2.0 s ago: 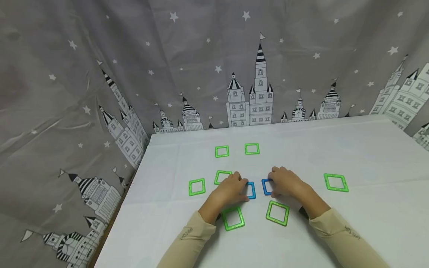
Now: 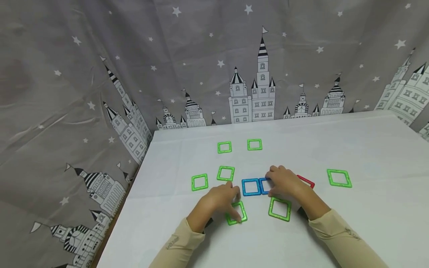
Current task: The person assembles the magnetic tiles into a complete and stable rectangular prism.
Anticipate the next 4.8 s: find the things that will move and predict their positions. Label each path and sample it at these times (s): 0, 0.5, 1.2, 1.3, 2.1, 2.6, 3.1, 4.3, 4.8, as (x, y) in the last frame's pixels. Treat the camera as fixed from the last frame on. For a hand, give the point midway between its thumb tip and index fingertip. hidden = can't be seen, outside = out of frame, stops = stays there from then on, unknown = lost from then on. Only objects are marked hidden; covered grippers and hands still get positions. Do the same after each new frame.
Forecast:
green square magnetic tile: (235, 213) (235, 212) (240, 184) (241, 185) (243, 185) (246, 183) (253, 187) stops
left hand: (231, 210) (232, 210) (231, 176) (231, 173) (239, 175) (236, 179) (245, 188) stops

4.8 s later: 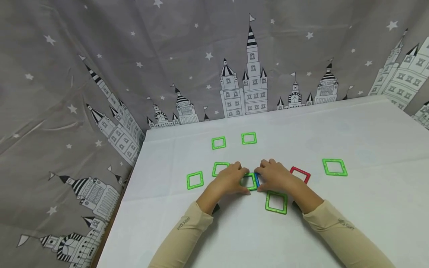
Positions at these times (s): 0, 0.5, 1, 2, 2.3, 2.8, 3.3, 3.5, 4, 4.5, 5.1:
green square magnetic tile: (248, 182) (247, 182) (248, 182) (242, 178) (238, 179) stops
green square magnetic tile: (276, 202) (276, 202) (276, 202) (276, 202) (276, 202) (276, 202) (276, 202) (276, 202) (278, 204) (254, 184) (248, 184)
left hand: (241, 184) (241, 184) (241, 183) (236, 179) (233, 179) stops
right hand: (248, 182) (248, 182) (249, 181) (248, 182) (247, 183) (248, 182) (258, 190) (267, 203) (271, 198) (249, 179) (242, 182)

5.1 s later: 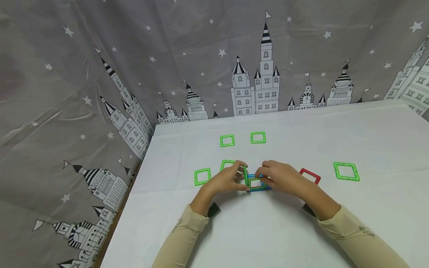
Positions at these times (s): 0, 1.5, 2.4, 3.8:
red square magnetic tile: (309, 179) (309, 179) (305, 183) (275, 182)
right hand: (251, 181) (256, 178) (298, 178) (271, 178)

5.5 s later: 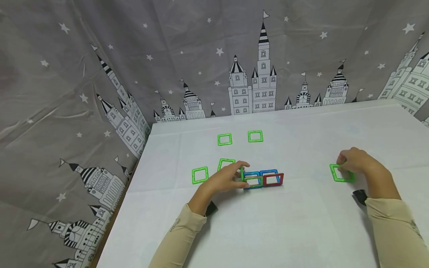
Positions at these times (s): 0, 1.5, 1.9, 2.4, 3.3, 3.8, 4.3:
green square magnetic tile: (342, 173) (279, 158) (258, 162) (251, 167) stops
right hand: (332, 168) (270, 153) (247, 160) (241, 164) (242, 163) (240, 165) (253, 145)

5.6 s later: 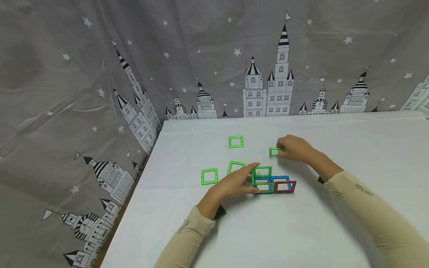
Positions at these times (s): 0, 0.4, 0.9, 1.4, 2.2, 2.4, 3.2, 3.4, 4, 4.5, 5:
green square magnetic tile: (277, 153) (283, 162) (282, 169) stops
green square magnetic tile: (236, 141) (236, 141) (236, 141) (236, 141) (236, 141) (236, 141) (265, 142) (279, 148) (304, 178) (298, 177) (295, 175)
right hand: (271, 153) (278, 162) (277, 168) (275, 170) (241, 144) (235, 145) (263, 146) (274, 150) (294, 170) (288, 172) (283, 166)

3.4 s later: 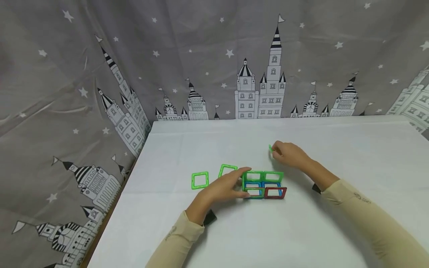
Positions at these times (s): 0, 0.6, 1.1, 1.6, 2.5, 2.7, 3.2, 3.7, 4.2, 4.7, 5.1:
green square magnetic tile: (271, 152) (296, 182) (290, 181) (287, 179) (288, 181) (287, 182) (286, 181) (285, 181) (286, 182) hidden hidden
right hand: (266, 153) (286, 174) (280, 176) (275, 170) (274, 171) (278, 174) (274, 183) (274, 182) (275, 182) (259, 187) (257, 190)

